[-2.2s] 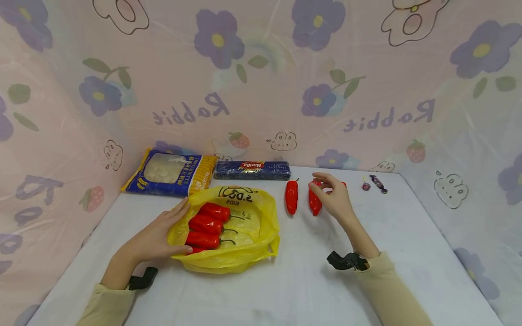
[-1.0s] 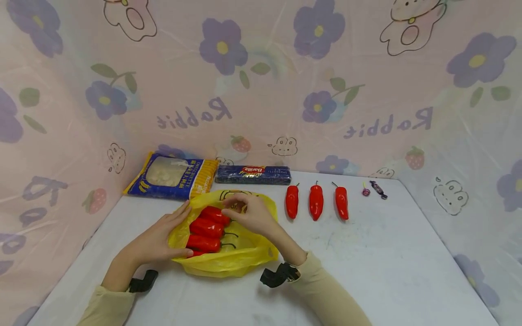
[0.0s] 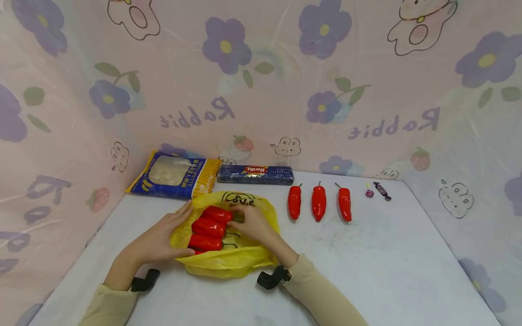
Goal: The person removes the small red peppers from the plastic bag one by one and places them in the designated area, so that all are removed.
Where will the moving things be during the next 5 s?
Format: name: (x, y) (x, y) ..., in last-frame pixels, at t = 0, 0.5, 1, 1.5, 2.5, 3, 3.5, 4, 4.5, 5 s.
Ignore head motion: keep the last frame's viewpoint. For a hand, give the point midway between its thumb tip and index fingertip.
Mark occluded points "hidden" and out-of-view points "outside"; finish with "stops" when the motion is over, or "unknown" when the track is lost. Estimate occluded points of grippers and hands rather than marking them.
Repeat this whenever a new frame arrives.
small red pepper: (217, 215) (218, 214) (218, 214) (221, 210) (233, 205) (237, 203) (241, 203) (248, 205) (268, 204) (313, 207)
right hand: (230, 218) (229, 219) (230, 218) (231, 210) (241, 196) (245, 188) (249, 184) (254, 181) (275, 182) (321, 185)

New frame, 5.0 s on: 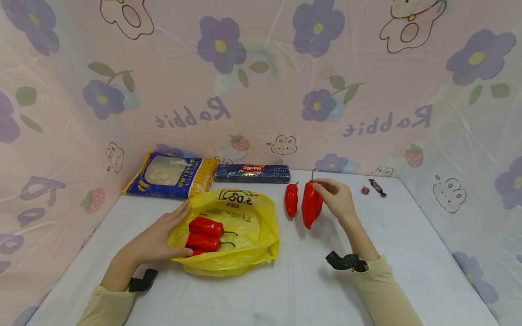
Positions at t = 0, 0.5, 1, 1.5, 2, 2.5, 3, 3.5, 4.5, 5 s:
small red pepper: (310, 205) (354, 206) (361, 211) (361, 213) (362, 212) (359, 206) stops
right hand: (317, 183) (363, 186) (370, 193) (371, 197) (370, 205) (367, 200) (371, 196) (364, 187) (315, 188) (267, 196)

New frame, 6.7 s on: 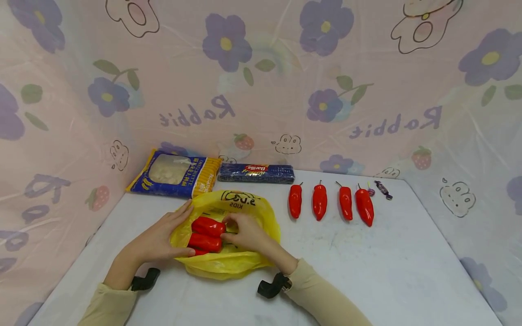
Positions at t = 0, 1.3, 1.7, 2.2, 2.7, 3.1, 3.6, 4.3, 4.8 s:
small red pepper: (209, 226) (214, 218) (226, 210) (238, 202) (255, 185) (267, 185) (293, 204) (307, 243) (306, 247)
right hand: (222, 232) (228, 218) (236, 204) (247, 190) (270, 171) (282, 168) (302, 183) (308, 220) (305, 226)

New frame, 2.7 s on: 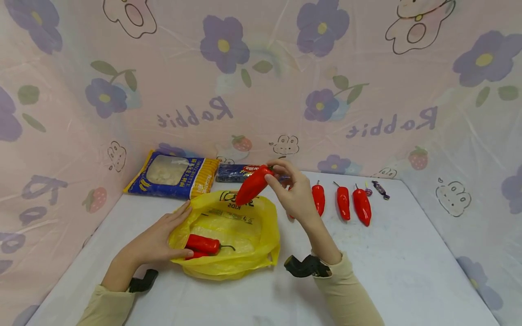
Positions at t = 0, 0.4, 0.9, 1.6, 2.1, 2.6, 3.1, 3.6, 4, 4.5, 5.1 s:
small red pepper: (253, 186) (264, 186) (290, 204) (305, 243) (304, 247) (305, 245) stops
right hand: (268, 171) (279, 168) (300, 183) (306, 220) (303, 226) (304, 226) (305, 226) (308, 217) (290, 207) (252, 203) (221, 216)

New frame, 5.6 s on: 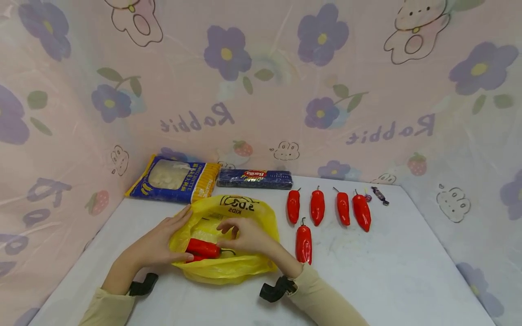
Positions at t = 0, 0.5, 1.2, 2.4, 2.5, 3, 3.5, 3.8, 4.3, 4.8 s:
small red pepper: (203, 248) (203, 248) (203, 249) (214, 235) (217, 233) (224, 223) (233, 209) (240, 200) (250, 192) (268, 185)
right hand: (218, 240) (219, 250) (213, 255) (229, 233) (230, 231) (238, 218) (251, 204) (261, 195) (273, 184) (294, 181)

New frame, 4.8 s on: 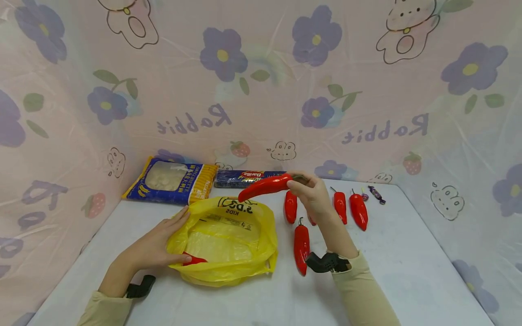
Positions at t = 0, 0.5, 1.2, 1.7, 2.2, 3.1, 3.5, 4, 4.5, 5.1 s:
small red pepper: (265, 186) (295, 191) (326, 213) (336, 221) (337, 242) (331, 246) stops
right hand: (291, 180) (319, 184) (338, 192) (345, 200) (341, 219) (333, 226) (332, 226) (329, 229) (333, 226) (324, 206)

